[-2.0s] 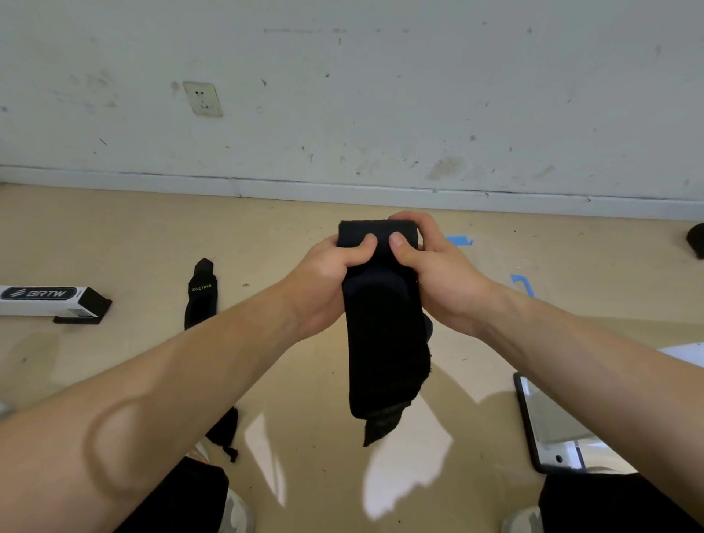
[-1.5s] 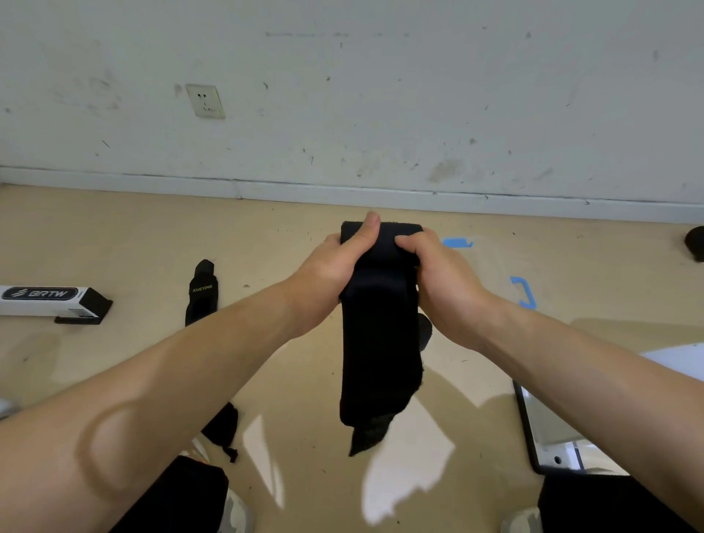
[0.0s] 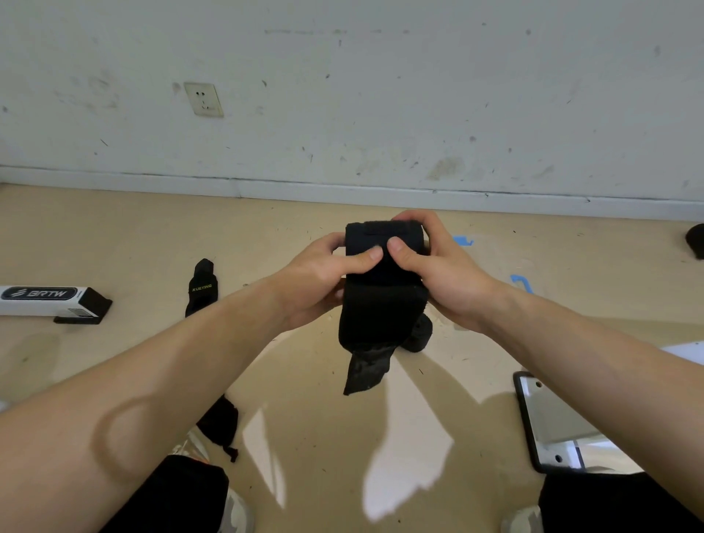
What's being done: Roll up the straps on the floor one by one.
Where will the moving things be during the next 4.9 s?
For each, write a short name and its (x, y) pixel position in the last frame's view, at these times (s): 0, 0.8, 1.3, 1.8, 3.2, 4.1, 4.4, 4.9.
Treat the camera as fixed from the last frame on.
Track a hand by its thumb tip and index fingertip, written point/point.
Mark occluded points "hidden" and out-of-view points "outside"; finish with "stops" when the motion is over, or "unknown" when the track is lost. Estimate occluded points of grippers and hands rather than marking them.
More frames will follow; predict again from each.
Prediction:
black wrist wrap strap: (383, 286) (381, 286) (356, 262) (348, 245) (376, 277) (350, 253) (338, 255) (381, 268)
left hand: (384, 250)/(380, 244) (383, 245)/(379, 242) (339, 207)/(355, 221) (321, 185)/(326, 193) (377, 240)/(383, 245) (339, 225)/(341, 227) (326, 224)/(334, 235) (371, 257)/(365, 246)
right hand: (386, 242)/(388, 224) (386, 243)/(384, 230) (382, 242)/(384, 261) (374, 275)/(397, 281) (384, 249)/(381, 238) (394, 253)/(394, 223) (386, 309)/(367, 282) (397, 242)/(403, 241)

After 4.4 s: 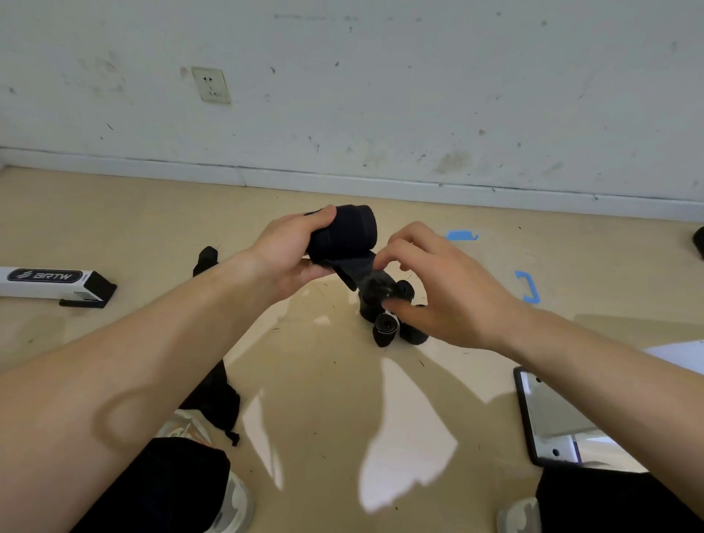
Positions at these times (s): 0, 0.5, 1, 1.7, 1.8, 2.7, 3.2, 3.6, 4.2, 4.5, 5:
black wrist wrap strap: (347, 242) (389, 256) (402, 256) (413, 289) (406, 281) (384, 264) (387, 278) (385, 271) (381, 295) (369, 299) (354, 316)
left hand: (335, 211)/(342, 222) (379, 245)/(373, 235) (395, 240)/(392, 228) (410, 268)/(414, 251) (401, 255)/(401, 241) (370, 240)/(386, 245) (375, 239)/(381, 253) (372, 233)/(372, 259) (383, 270)/(373, 281) (360, 272)/(357, 289) (339, 296)/(342, 310)
right hand: (393, 297)/(375, 269) (406, 230)/(412, 229) (418, 218)/(418, 223) (421, 248)/(421, 243) (429, 232)/(429, 234) (395, 255)/(405, 257) (388, 264)/(381, 250) (399, 241)/(383, 249) (394, 259)/(389, 285) (381, 263)/(370, 290) (341, 324)/(355, 306)

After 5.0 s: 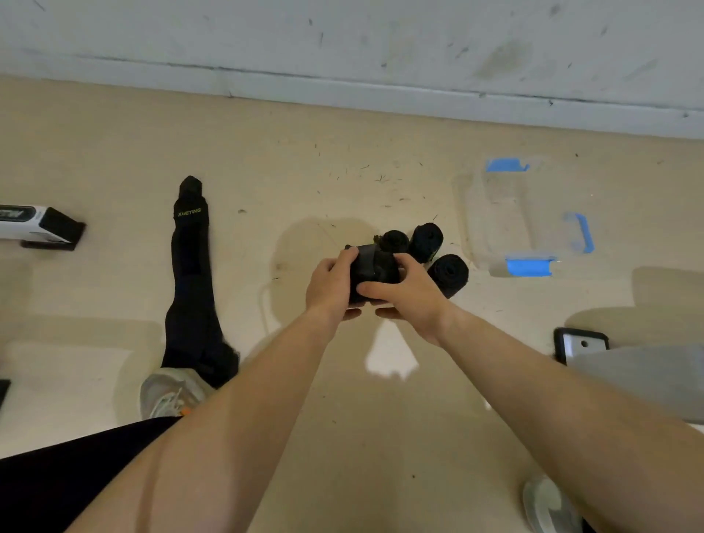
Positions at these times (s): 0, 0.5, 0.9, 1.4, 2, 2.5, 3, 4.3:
black wrist wrap strap: (373, 274) (350, 255) stops
black wrist wrap strap with yellow lettering: (192, 291) (192, 291) (192, 291) (197, 286) (225, 290) (251, 287) (273, 259) (469, 185)
left hand: (353, 248)/(356, 265) (329, 250)/(338, 255) (327, 257)/(329, 260) (191, 331)/(171, 315) (235, 340)/(226, 345) (261, 305)/(248, 298) (246, 200)/(252, 197) (513, 76)/(545, 42)
right hand: (357, 287)/(375, 261) (330, 269)/(359, 251) (343, 285)/(361, 271) (258, 339)/(260, 325) (250, 335)/(256, 336) (309, 323)/(292, 307) (307, 248)/(269, 209) (599, 76)/(570, 67)

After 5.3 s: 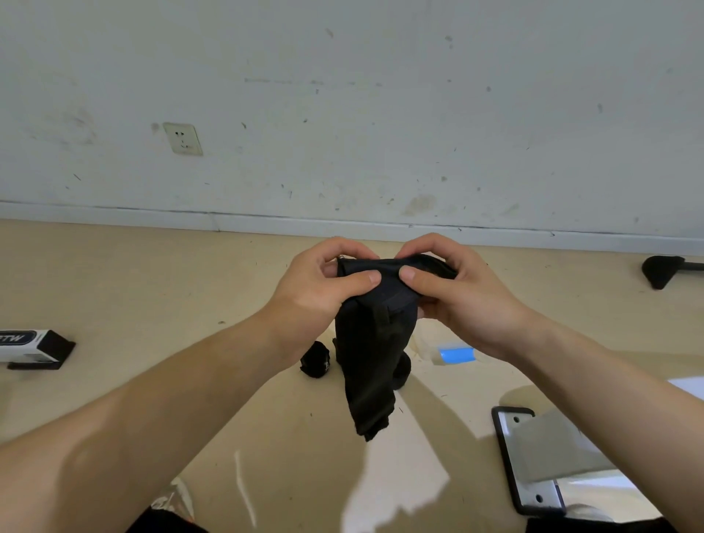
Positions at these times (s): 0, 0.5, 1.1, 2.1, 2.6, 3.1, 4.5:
black wrist wrap strap with yellow lettering: (375, 330) (377, 328) (363, 335) (370, 333) (370, 345) (377, 345) (367, 351)
left hand: (376, 278)/(379, 261) (365, 271)/(391, 261) (374, 284)/(370, 261) (378, 288)/(382, 272) (383, 291)/(379, 279) (373, 299)/(373, 287) (379, 293)/(373, 290)
right hand: (401, 272)/(398, 263) (404, 274)/(405, 266) (396, 284)/(386, 272) (401, 287)/(399, 274) (397, 276)/(387, 279) (393, 276)/(380, 303) (385, 289)/(376, 286)

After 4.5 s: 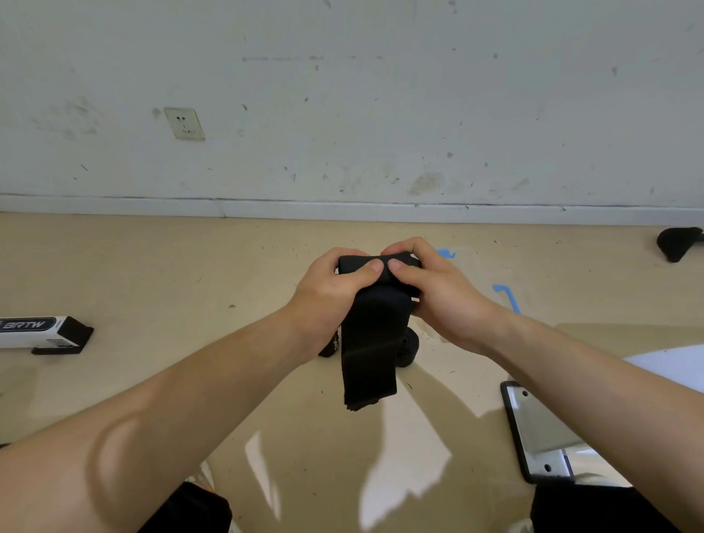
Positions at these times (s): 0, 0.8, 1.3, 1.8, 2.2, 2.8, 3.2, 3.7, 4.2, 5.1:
black wrist wrap strap with yellow lettering: (373, 322) (369, 313) (379, 311) (391, 310) (372, 318) (375, 309) (379, 316) (384, 319) (381, 311) (377, 304)
left hand: (383, 263)/(378, 262) (383, 272)/(370, 264) (377, 261)/(371, 258) (390, 255)/(378, 260) (378, 272)/(369, 257) (379, 266)/(373, 258) (382, 255)/(376, 258) (384, 248)/(377, 265) (382, 259)/(377, 268) (381, 258)/(368, 258)
right hand: (389, 261)/(381, 258) (390, 254)/(384, 261) (388, 268)/(390, 252) (392, 257)/(388, 255) (388, 251)/(382, 260) (392, 243)/(382, 260) (389, 260)/(387, 253) (390, 258)/(390, 259) (390, 253)/(392, 257) (387, 246)/(383, 266)

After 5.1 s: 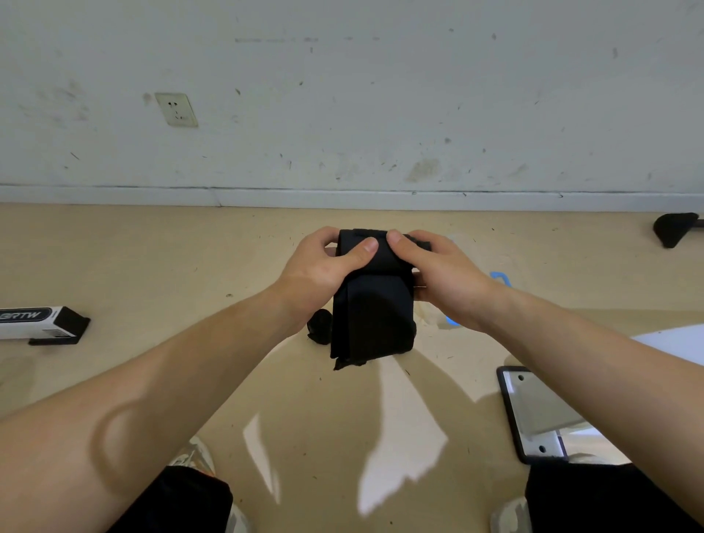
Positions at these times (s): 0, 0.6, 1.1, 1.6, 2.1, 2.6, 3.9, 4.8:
black wrist wrap strap with yellow lettering: (374, 288) (376, 287) (378, 284) (376, 276) (379, 272) (381, 266) (355, 249) (352, 254)
left hand: (378, 240)/(365, 242) (378, 238)/(373, 256) (380, 236)/(376, 254) (382, 239)/(375, 250) (385, 250)/(371, 247) (379, 245)/(374, 247) (342, 215)/(345, 227) (350, 230)/(349, 238)
right hand: (384, 228)/(380, 250) (384, 243)/(388, 245) (384, 244)/(386, 244) (381, 238)/(382, 247) (387, 234)/(379, 250) (389, 234)/(381, 248) (402, 247)/(401, 242) (385, 255)/(368, 254)

